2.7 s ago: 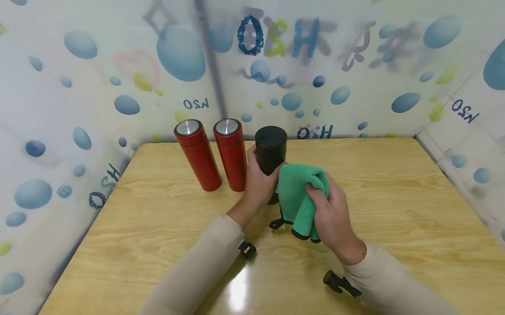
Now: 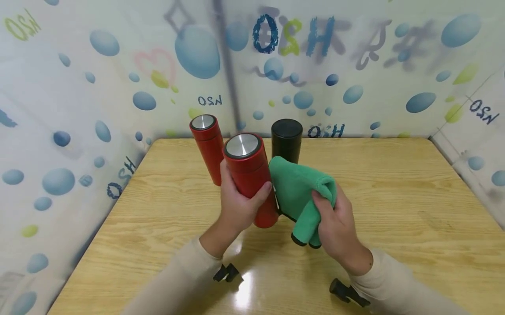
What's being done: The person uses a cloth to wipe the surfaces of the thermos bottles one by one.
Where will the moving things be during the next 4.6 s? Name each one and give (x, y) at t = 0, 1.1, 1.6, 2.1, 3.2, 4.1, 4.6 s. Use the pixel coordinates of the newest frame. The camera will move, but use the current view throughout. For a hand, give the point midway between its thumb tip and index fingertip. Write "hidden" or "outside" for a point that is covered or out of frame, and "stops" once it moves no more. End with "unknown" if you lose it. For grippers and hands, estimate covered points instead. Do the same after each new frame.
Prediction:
red thermos with silver top: (252, 180) (257, 185) (256, 186) (268, 190) (269, 188) (275, 193) (278, 193)
green cloth: (303, 196) (292, 207) (295, 209) (301, 210) (298, 211) (304, 210) (302, 209)
left hand: (253, 167) (258, 169) (258, 171) (269, 176) (270, 175) (277, 181) (280, 180)
right hand: (307, 185) (282, 194) (285, 194) (293, 191) (293, 190) (296, 194) (288, 199)

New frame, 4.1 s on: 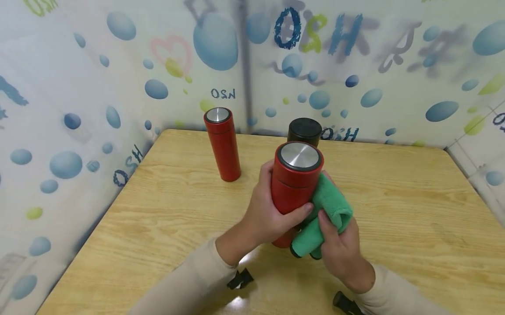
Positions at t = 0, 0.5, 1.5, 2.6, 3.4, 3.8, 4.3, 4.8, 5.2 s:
red thermos with silver top: (293, 194) (294, 194) (288, 191) (286, 191) (284, 197) (287, 201) (283, 200) (263, 192) (258, 189)
green cloth: (324, 214) (321, 213) (317, 212) (313, 215) (310, 224) (314, 224) (311, 226) (307, 225) (305, 225)
left hand: (296, 182) (298, 181) (291, 178) (289, 178) (287, 182) (290, 187) (282, 187) (258, 177) (250, 179)
right hand: (316, 196) (306, 201) (304, 199) (300, 199) (295, 195) (298, 195) (294, 200) (290, 201) (292, 198)

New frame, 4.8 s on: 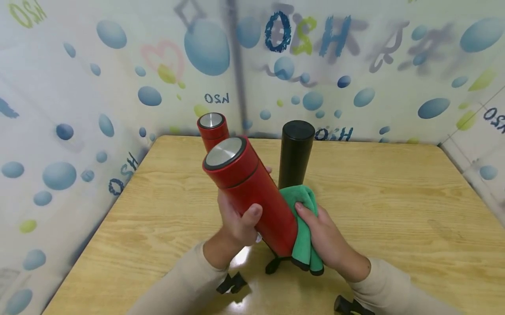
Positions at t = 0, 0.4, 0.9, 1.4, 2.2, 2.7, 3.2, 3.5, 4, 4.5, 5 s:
red thermos with silver top: (256, 197) (251, 194) (246, 189) (252, 189) (283, 203) (278, 201) (280, 202) (281, 202) (278, 202) (254, 163) (264, 152)
green cloth: (303, 227) (301, 227) (299, 225) (299, 226) (335, 203) (337, 198) (338, 197) (338, 197) (337, 196) (295, 231) (291, 252)
left hand: (250, 182) (242, 184) (242, 181) (254, 177) (294, 196) (296, 198) (295, 196) (295, 197) (293, 194) (254, 152) (258, 139)
right hand: (285, 204) (287, 200) (289, 199) (287, 199) (330, 185) (336, 187) (334, 191) (335, 189) (337, 185) (287, 210) (277, 235)

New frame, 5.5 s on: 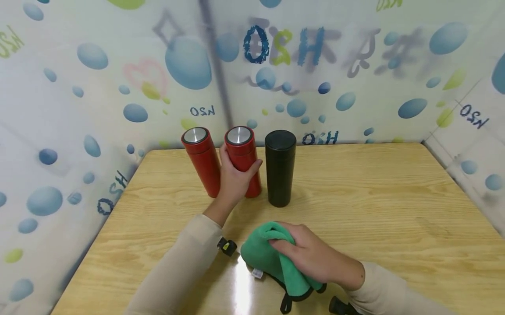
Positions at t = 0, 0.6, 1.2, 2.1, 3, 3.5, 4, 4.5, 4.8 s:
red thermos with silver top: (204, 162) (204, 162) (204, 162) (205, 162) (232, 198) (269, 211) (270, 212) stops
green cloth: (276, 258) (276, 260) (277, 261) (279, 256) (296, 213) (302, 221) (297, 223) stops
left hand: (243, 148) (243, 148) (215, 166) (195, 147) (224, 187) (262, 197) (267, 195) (270, 197) (271, 198)
right hand: (262, 241) (261, 242) (265, 243) (264, 236) (299, 194) (294, 190) (288, 192) stops

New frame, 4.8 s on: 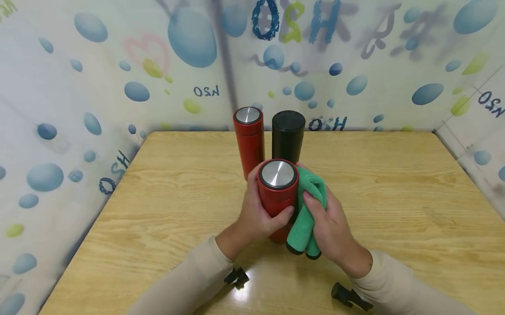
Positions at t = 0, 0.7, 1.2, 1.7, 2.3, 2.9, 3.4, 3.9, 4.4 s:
right hand: (299, 178) (299, 177) (293, 180) (291, 181) stops

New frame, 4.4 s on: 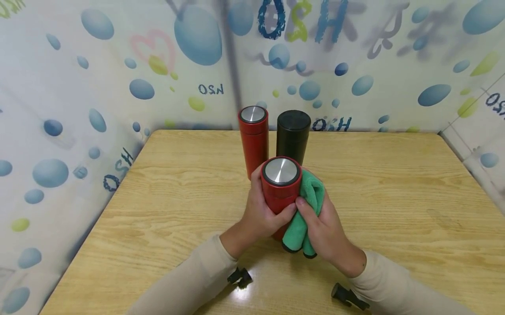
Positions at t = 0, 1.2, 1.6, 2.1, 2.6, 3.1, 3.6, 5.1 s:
red thermos with silver top: (281, 199) (281, 199) (281, 199) (281, 198) (280, 197) (278, 197) (269, 187) (232, 157)
left hand: (282, 181) (282, 182) (282, 181) (281, 181) (280, 180) (278, 177) (264, 168) (227, 139)
right hand: (293, 183) (292, 186) (292, 186) (292, 185) (292, 185) (298, 181) (304, 185) (303, 189)

